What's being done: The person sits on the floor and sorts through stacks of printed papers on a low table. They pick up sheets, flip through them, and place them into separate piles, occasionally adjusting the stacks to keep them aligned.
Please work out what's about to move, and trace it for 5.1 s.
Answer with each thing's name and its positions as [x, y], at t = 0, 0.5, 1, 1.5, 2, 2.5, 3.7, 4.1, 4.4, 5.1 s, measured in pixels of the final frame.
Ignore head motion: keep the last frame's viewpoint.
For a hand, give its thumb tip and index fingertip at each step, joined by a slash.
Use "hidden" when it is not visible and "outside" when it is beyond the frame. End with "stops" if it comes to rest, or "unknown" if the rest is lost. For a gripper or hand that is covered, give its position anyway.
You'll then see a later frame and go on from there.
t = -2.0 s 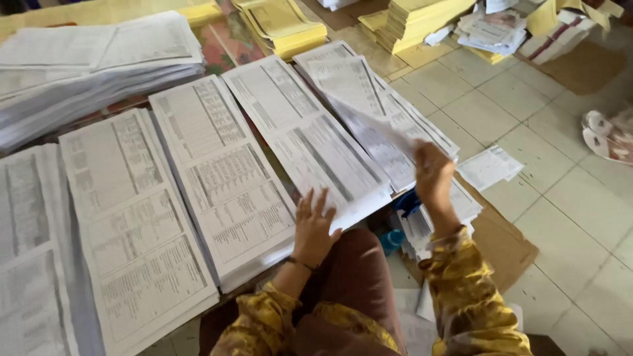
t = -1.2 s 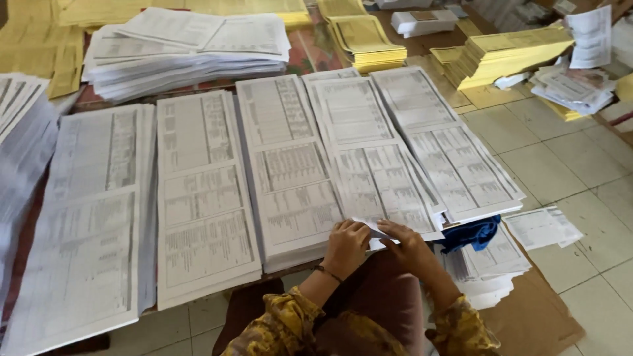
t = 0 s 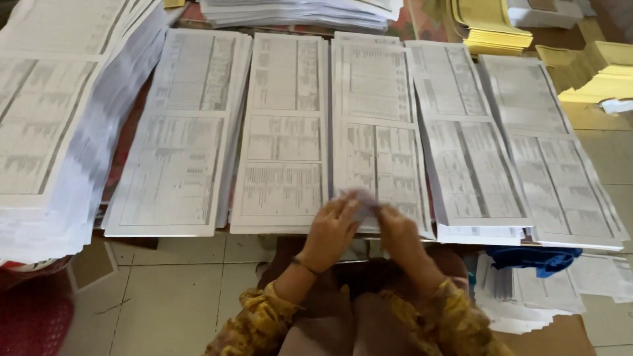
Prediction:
set of long white printed sheets: [379, 133] [354, 96] [284, 134] [339, 118] [283, 124] [277, 154] [280, 191] [329, 245] [341, 202] [342, 177]
left hand: [360, 222]/[360, 201] [256, 233]/[261, 228] [223, 235]/[184, 192] [158, 214]/[164, 197] [291, 253]/[300, 234] [250, 262]/[258, 245] [148, 274]/[138, 251] [163, 260]/[166, 242] [173, 207]/[181, 190] [186, 181]/[189, 162]
right hand: [375, 219]/[373, 212] [340, 180]/[334, 174] [309, 194]/[310, 204] [383, 138]/[384, 135] [286, 208]/[262, 203] [277, 245]/[241, 235] [407, 229]/[383, 224] [544, 228]/[491, 227] [510, 218]/[499, 211] [491, 193]/[485, 197]

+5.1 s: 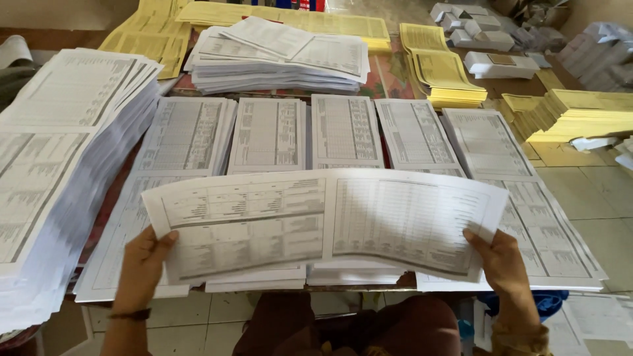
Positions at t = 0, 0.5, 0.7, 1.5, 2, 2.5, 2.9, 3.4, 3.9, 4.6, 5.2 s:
set of long white printed sheets: [326, 222] [317, 253] [316, 251] [322, 227] [322, 236] [110, 141] [3, 156] [32, 149] [58, 143] stops
left hand: [175, 234]/[179, 215] [196, 248]/[196, 248] [200, 248]/[202, 251] [174, 253]/[177, 262] [167, 272]/[179, 261] outside outside unknown
right hand: [466, 232]/[463, 237] [440, 241]/[448, 225] [431, 240]/[433, 227] [447, 252]/[448, 243] [464, 237]/[466, 233] [451, 241]/[448, 239] [446, 244]/[444, 240] [449, 241]/[447, 238] [445, 244]/[442, 238] [442, 243]/[440, 240] [436, 242]/[437, 238]

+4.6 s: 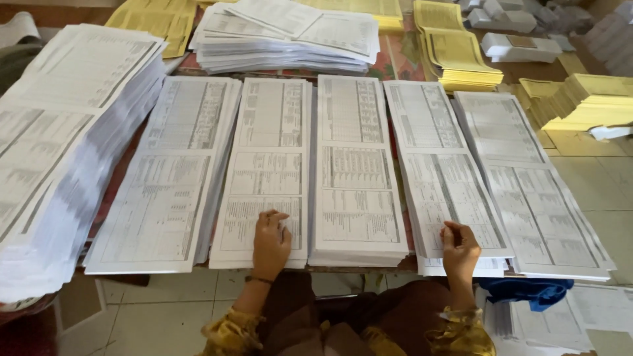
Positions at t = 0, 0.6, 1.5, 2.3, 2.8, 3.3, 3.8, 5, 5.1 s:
set of long white printed sheets: [522, 170] [522, 170] [533, 179] [446, 168] [385, 165] [351, 159] [283, 181] [308, 117] [280, 143]
left hand: [284, 230]/[287, 218] [276, 230]/[281, 221] [433, 274]/[442, 242] [403, 251]/[408, 225] [326, 251]/[328, 248] [282, 257]/[262, 221] [244, 263]/[240, 258] [251, 276]/[268, 254] [256, 286]/[270, 268]
right hand: [449, 227]/[446, 225] [443, 227]/[444, 222] [606, 256]/[602, 265] [492, 248]/[488, 228] [365, 249]/[359, 242] [405, 200]/[400, 179] [259, 271]/[262, 251] [353, 194]/[322, 164] [278, 218]/[277, 201]

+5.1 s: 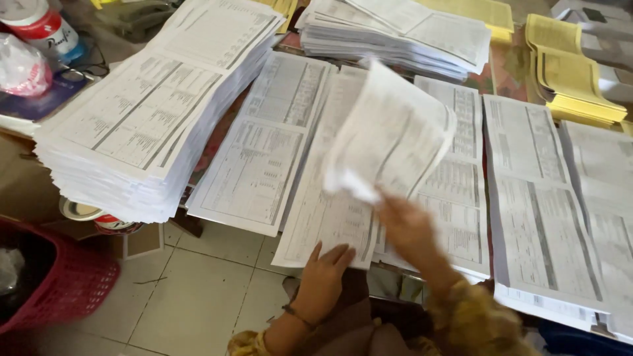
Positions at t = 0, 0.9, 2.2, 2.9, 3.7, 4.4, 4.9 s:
set of long white printed sheets: [391, 133] [373, 175] [309, 179] [383, 260] [415, 177] [388, 230] [381, 226]
left hand: [335, 264]/[352, 251] [352, 247]/[354, 230] [208, 264]/[211, 254] [234, 241]/[244, 247] [266, 173]/[273, 172] [268, 193]/[267, 188] [266, 196]/[269, 195]
right hand: [378, 205]/[376, 189] [407, 222]/[423, 199] [469, 273]/[448, 265] [543, 287]/[538, 282] [553, 246]/[551, 242] [522, 259]/[530, 248] [517, 254]/[521, 237]

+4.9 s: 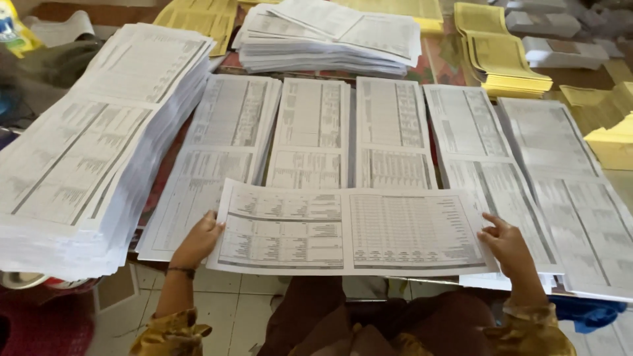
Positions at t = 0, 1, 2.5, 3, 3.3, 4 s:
set of long white printed sheets: [346, 230] [373, 229] [113, 108] [120, 103] stops
left hand: [225, 221]/[230, 220] [224, 227]/[236, 220] [53, 225]/[51, 224] [261, 216]/[260, 208] stops
right hand: [479, 233]/[482, 215] [522, 240]/[529, 234] [401, 309]/[390, 302] [399, 301]/[394, 303] stops

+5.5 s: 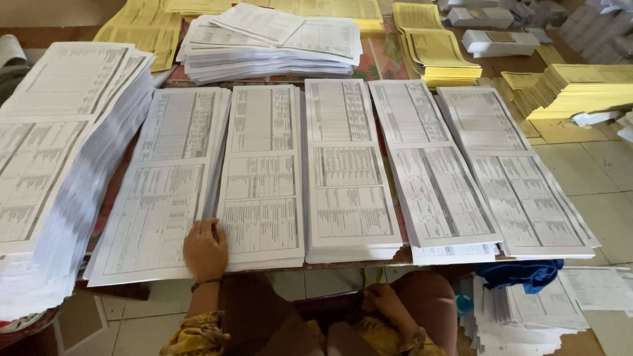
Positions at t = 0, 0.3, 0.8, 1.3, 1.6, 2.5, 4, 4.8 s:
set of long white printed sheets: [506, 160] [506, 160] [506, 160] [506, 160] [506, 160] [506, 160] [427, 172] [365, 155]
left hand: [218, 225]/[216, 222] [217, 226]/[217, 222] [218, 227]/[217, 223] [218, 228]/[218, 223] [219, 227]/[218, 222] [213, 228]/[211, 222] [419, 244]/[423, 245] [332, 249]/[333, 248]
right hand: [363, 292]/[360, 296] [363, 292]/[360, 297] [364, 292]/[361, 296] [364, 292]/[360, 294] [364, 292]/[361, 296] [402, 289]/[399, 286] [427, 252]/[429, 236] [348, 250]/[344, 238]

